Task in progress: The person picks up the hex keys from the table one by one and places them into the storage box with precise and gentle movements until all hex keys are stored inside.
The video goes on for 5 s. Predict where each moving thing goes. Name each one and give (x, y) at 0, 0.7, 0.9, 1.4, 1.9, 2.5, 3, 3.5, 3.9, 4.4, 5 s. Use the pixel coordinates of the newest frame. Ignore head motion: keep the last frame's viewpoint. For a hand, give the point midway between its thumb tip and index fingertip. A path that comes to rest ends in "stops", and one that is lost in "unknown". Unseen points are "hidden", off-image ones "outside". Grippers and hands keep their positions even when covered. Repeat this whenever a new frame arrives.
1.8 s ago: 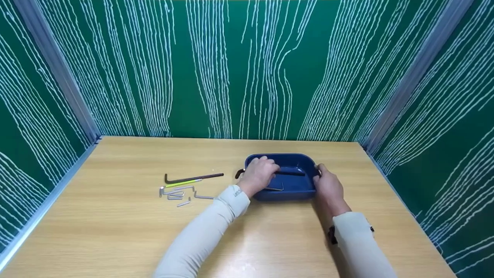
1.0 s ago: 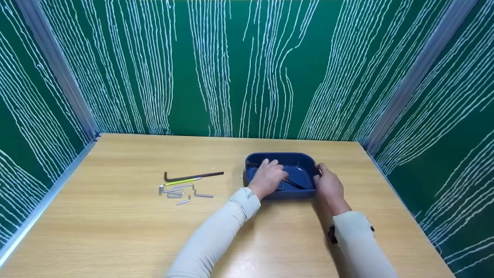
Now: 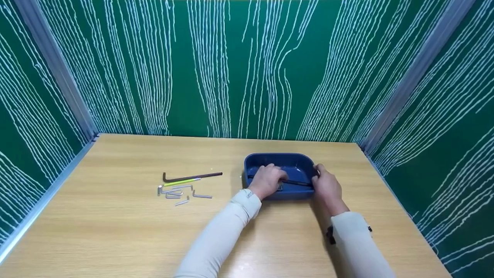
left hand: (295, 179) (291, 184) (288, 185) (285, 186) (286, 186) (295, 177) (277, 165) (237, 162) (211, 170) (194, 177) (193, 177)

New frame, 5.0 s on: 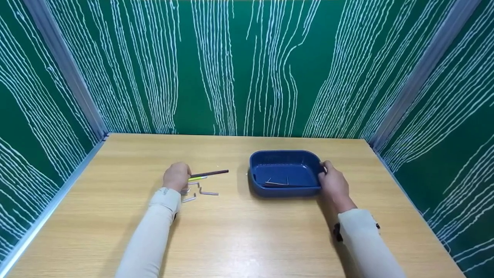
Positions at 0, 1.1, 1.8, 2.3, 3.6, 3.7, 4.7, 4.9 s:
long dark brown hex key: (199, 175) (198, 173) (200, 162) (213, 162) (263, 164) (268, 165) (278, 178) (279, 180)
left hand: (200, 175) (200, 173) (204, 163) (218, 162) (266, 161) (270, 161) (287, 174) (287, 175)

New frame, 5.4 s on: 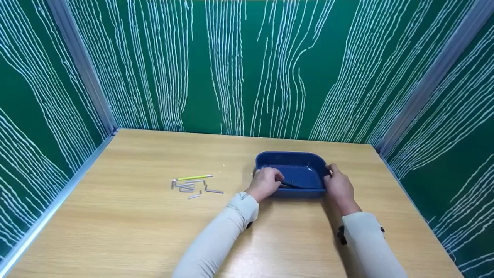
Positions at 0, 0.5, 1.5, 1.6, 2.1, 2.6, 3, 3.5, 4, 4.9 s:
left hand: (292, 179) (290, 178) (289, 176) (289, 176) (291, 177) (295, 177) (294, 178) (270, 166) (230, 159) (199, 176)

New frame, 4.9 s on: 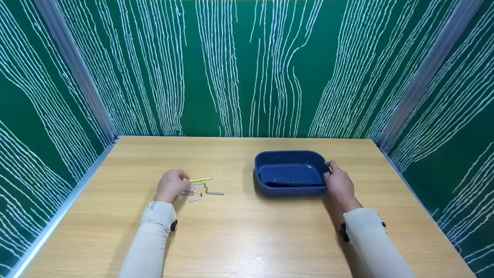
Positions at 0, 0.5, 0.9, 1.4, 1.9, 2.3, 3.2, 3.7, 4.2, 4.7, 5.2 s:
yellow-green hex key: (193, 181) (193, 180) (192, 180) (192, 181) (192, 181) (192, 180) (204, 167) (226, 164) (250, 166) (275, 168) (282, 173)
left hand: (199, 179) (198, 181) (195, 181) (193, 181) (192, 181) (192, 179) (206, 168) (227, 164) (249, 166) (275, 167) (282, 171)

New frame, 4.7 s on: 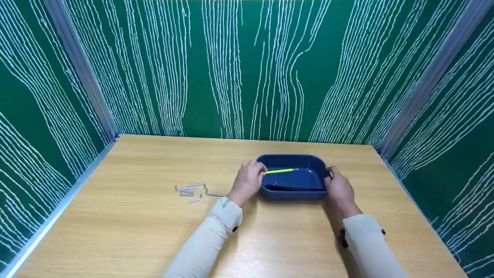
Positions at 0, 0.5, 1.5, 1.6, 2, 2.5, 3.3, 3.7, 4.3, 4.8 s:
yellow-green hex key: (276, 171) (282, 176) (280, 183) (281, 183) (282, 185) (282, 186) (280, 185) (280, 184) (285, 181) (286, 180)
left hand: (275, 170) (283, 175) (283, 178) (284, 178) (283, 179) (282, 180) (281, 180) (283, 181) (283, 181) (286, 179)

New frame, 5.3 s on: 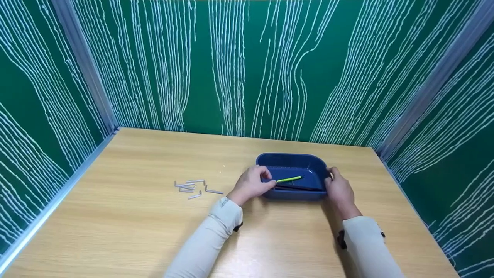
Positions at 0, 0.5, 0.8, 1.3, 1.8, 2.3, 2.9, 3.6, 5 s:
small silver hex key: (211, 191) (213, 192) (213, 192) (215, 193) (215, 192) (225, 180) (251, 174) (273, 175) (280, 184)
left hand: (283, 180) (255, 189) (235, 191) (221, 188) (223, 187) (235, 180) (258, 173) (283, 174) (288, 182)

